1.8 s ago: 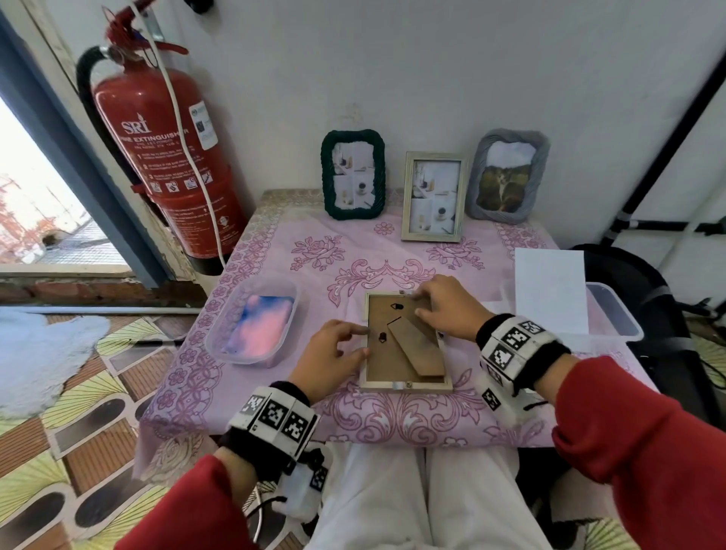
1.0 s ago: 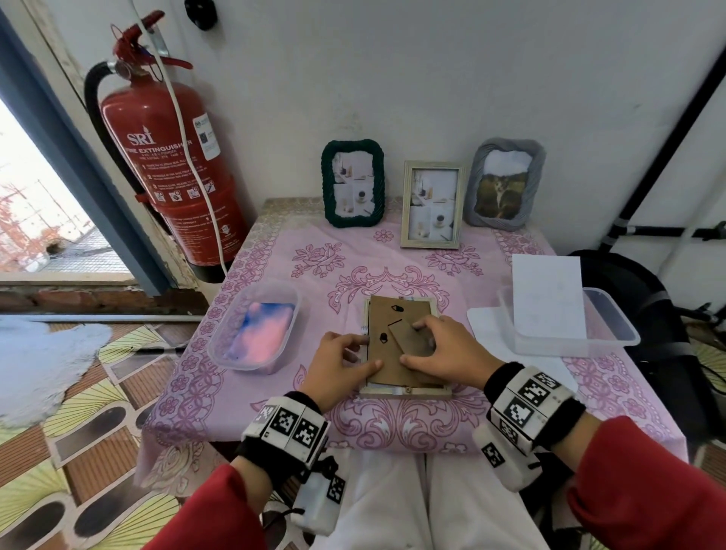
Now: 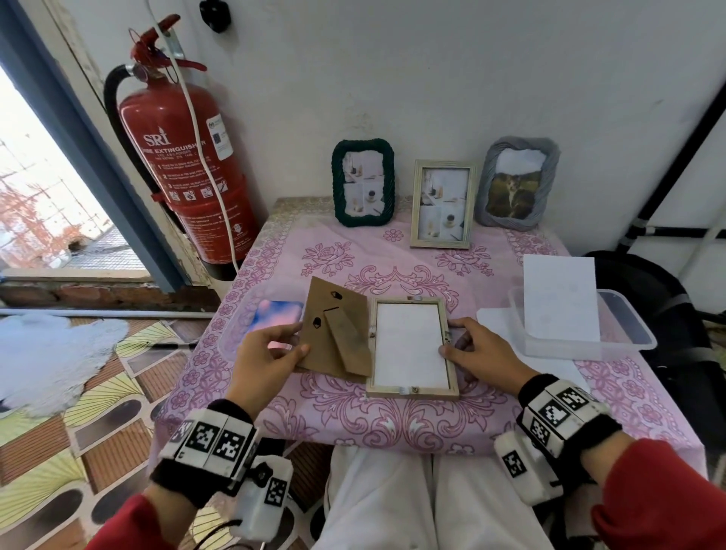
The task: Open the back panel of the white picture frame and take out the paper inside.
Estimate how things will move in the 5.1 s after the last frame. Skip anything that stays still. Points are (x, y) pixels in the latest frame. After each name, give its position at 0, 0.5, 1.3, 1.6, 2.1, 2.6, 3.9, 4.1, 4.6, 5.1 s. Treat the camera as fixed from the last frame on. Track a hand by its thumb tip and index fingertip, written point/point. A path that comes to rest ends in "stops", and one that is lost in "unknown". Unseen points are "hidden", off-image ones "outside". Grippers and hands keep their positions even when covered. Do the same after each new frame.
brown back panel with stand: (336, 329) (335, 340) (335, 346) (330, 347) (328, 337) stops
plain white paper sheet: (410, 346) (410, 346) (410, 346) (410, 346) (410, 346) (415, 346) (415, 331) (429, 313) (487, 333) (532, 349)
left hand: (304, 345)/(301, 323) (315, 366)/(312, 361) (356, 377)/(351, 329) (359, 363)/(351, 321) (399, 378)/(394, 300) (413, 381)/(402, 309) (399, 324)/(384, 284) (407, 312)/(400, 287) (462, 332)/(453, 315) (506, 345)/(488, 326)
right hand: (438, 347)/(445, 322) (439, 346)/(443, 323) (439, 346)/(442, 322) (439, 346)/(443, 322) (439, 345)/(443, 321) (440, 344)/(443, 320) (442, 348)/(447, 322) (482, 321)/(468, 296) (586, 338)/(575, 336) (592, 346)/(579, 343)

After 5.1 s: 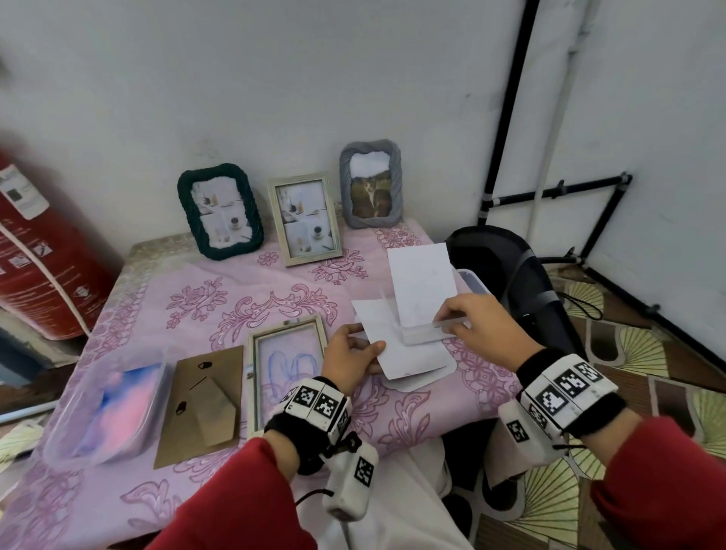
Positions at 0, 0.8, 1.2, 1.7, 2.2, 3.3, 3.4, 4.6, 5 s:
photo print with white back: (423, 284) (418, 290) (420, 292) (419, 276) (376, 235) (286, 352) (286, 354) (295, 370) (295, 372)
left hand: (380, 344)/(366, 329) (376, 318)/(376, 300) (396, 303)/(387, 280) (410, 306)/(381, 261) (371, 272)/(333, 216) (265, 380)/(229, 302) (265, 382)/(230, 304) (273, 381)/(251, 331) (272, 380)/(251, 333)
right hand: (448, 324)/(437, 325) (450, 311)/(430, 308) (450, 304)/(449, 277) (458, 281)/(452, 257) (411, 241)/(418, 202) (312, 356)/(298, 282) (311, 358)/(298, 284) (314, 354)/(313, 315) (314, 354)/(316, 314)

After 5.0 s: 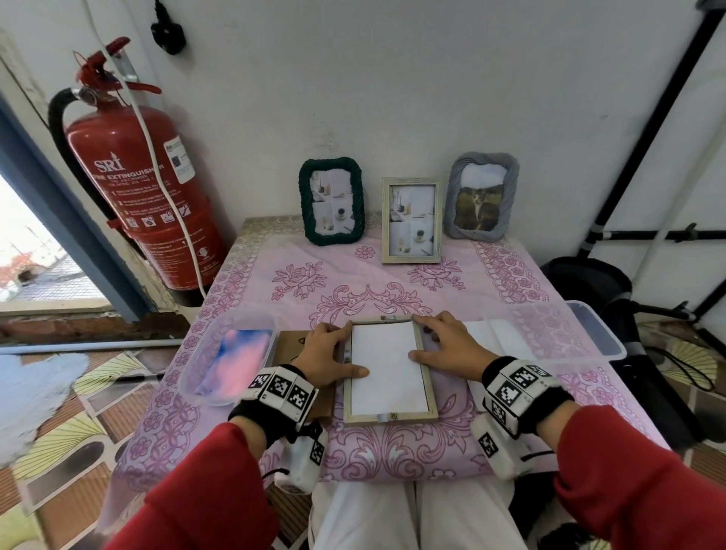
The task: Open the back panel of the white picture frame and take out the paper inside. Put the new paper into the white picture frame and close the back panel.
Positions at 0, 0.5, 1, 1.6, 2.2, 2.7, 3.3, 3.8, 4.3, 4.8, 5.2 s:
brown back panel with stand: (297, 361) (306, 375) (311, 381) (312, 381) (317, 366) (340, 340) (379, 361) (388, 366) stops
left hand: (366, 370)/(348, 320) (325, 367)/(299, 343) (332, 376)/(309, 353) (323, 369)/(309, 346) (308, 337)/(305, 319) (325, 321)/(311, 302) (361, 348)/(344, 335) (369, 353)/(350, 343) (375, 382)/(364, 350) (372, 376)/(363, 346) (347, 352)/(347, 337)
right hand: (408, 354)/(413, 315) (418, 356)/(419, 321) (418, 357)/(419, 321) (418, 357)/(420, 320) (418, 357)/(419, 321) (418, 357)/(419, 323) (418, 358)/(419, 323) (418, 358)/(419, 323) (415, 349)/(418, 325) (410, 359)/(417, 325) (423, 349)/(418, 329)

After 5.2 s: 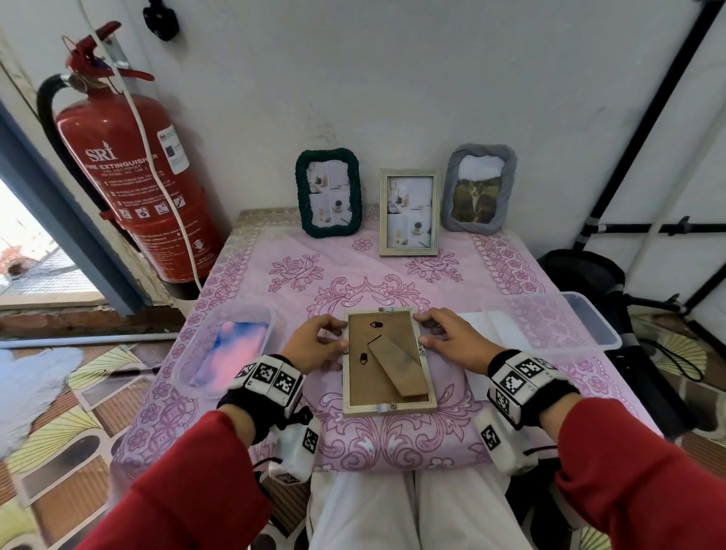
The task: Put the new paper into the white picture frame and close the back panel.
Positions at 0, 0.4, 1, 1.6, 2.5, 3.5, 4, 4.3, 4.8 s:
left hand: (346, 343)/(345, 329) (347, 342)/(346, 324) (352, 340)/(346, 322) (355, 334)/(346, 323) (360, 342)/(352, 325) (364, 344)/(353, 323) (388, 416)/(351, 323) (389, 412)/(351, 322) (390, 408)/(351, 323)
right hand: (421, 340)/(416, 321) (418, 341)/(417, 318) (405, 341)/(406, 309) (409, 341)/(408, 309) (403, 346)/(407, 312) (408, 332)/(406, 304) (410, 326)/(391, 302) (415, 327)/(391, 303) (412, 327)/(385, 314)

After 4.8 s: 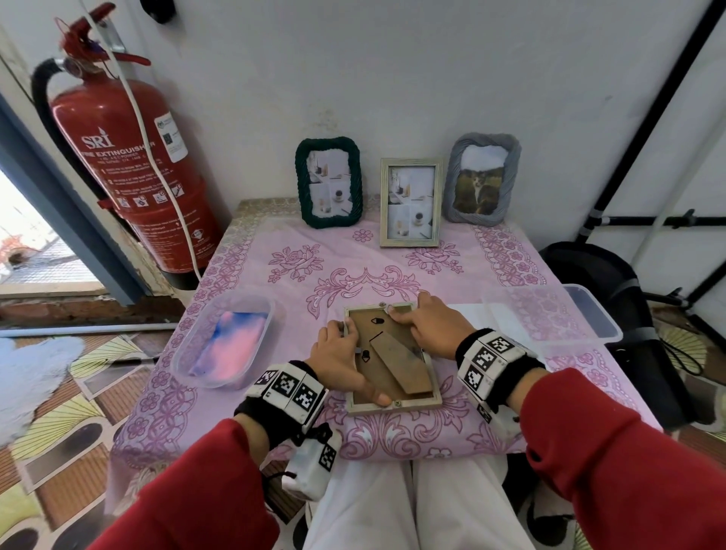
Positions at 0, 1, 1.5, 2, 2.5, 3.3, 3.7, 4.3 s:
white picture frame: (391, 356) (393, 357) (392, 357) (393, 357) (394, 357) (393, 356) (394, 356) (398, 316)
brown back panel with stand: (391, 355) (393, 356) (392, 356) (393, 356) (394, 356) (393, 357) (392, 355) (403, 317)
left hand: (389, 399)/(350, 314) (394, 396)/(357, 319) (384, 405)/(379, 395) (393, 388)/(383, 381) (391, 412)/(394, 390) (354, 353)/(342, 335) (353, 362)/(343, 347) (379, 312)/(371, 281)
right hand: (412, 319)/(385, 306) (415, 325)/(390, 306) (415, 326)/(392, 306) (415, 327)/(391, 307) (415, 327)/(391, 307) (416, 324)/(402, 310) (396, 371)/(387, 346) (399, 299)/(395, 266)

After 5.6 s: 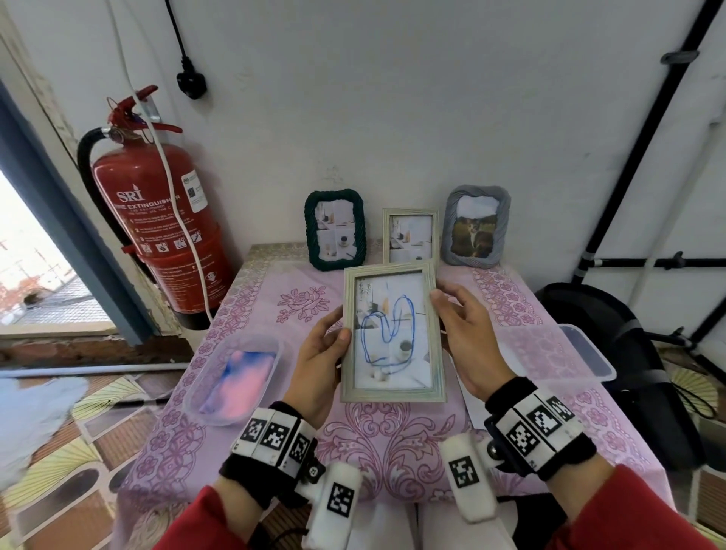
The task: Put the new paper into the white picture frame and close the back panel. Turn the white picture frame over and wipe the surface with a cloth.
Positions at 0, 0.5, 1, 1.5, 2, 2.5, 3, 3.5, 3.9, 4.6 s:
white picture frame: (392, 332) (374, 372) (373, 382) stops
photo print with white back: (391, 331) (372, 371) (372, 382) stops
pink and blue cloth: (238, 382) (238, 382) (238, 382) (248, 383) (249, 369) (342, 329) (376, 376) (368, 378) (359, 397) (358, 380)
left hand: (347, 332)/(347, 309) (340, 370)/(337, 346) (344, 379)/(335, 362) (250, 399)/(250, 373) (242, 377)/(248, 361) (349, 338)/(344, 314) (370, 378)/(361, 341) (354, 426)/(340, 351) stops
right hand: (433, 293)/(428, 280) (403, 386)/(408, 346) (403, 391)/(409, 356) (403, 391)/(409, 362) (403, 391)/(408, 363) (402, 390)/(407, 362) (403, 390)/(411, 362) (361, 377)/(360, 363) (366, 409)/(362, 407) (370, 375)/(362, 379)

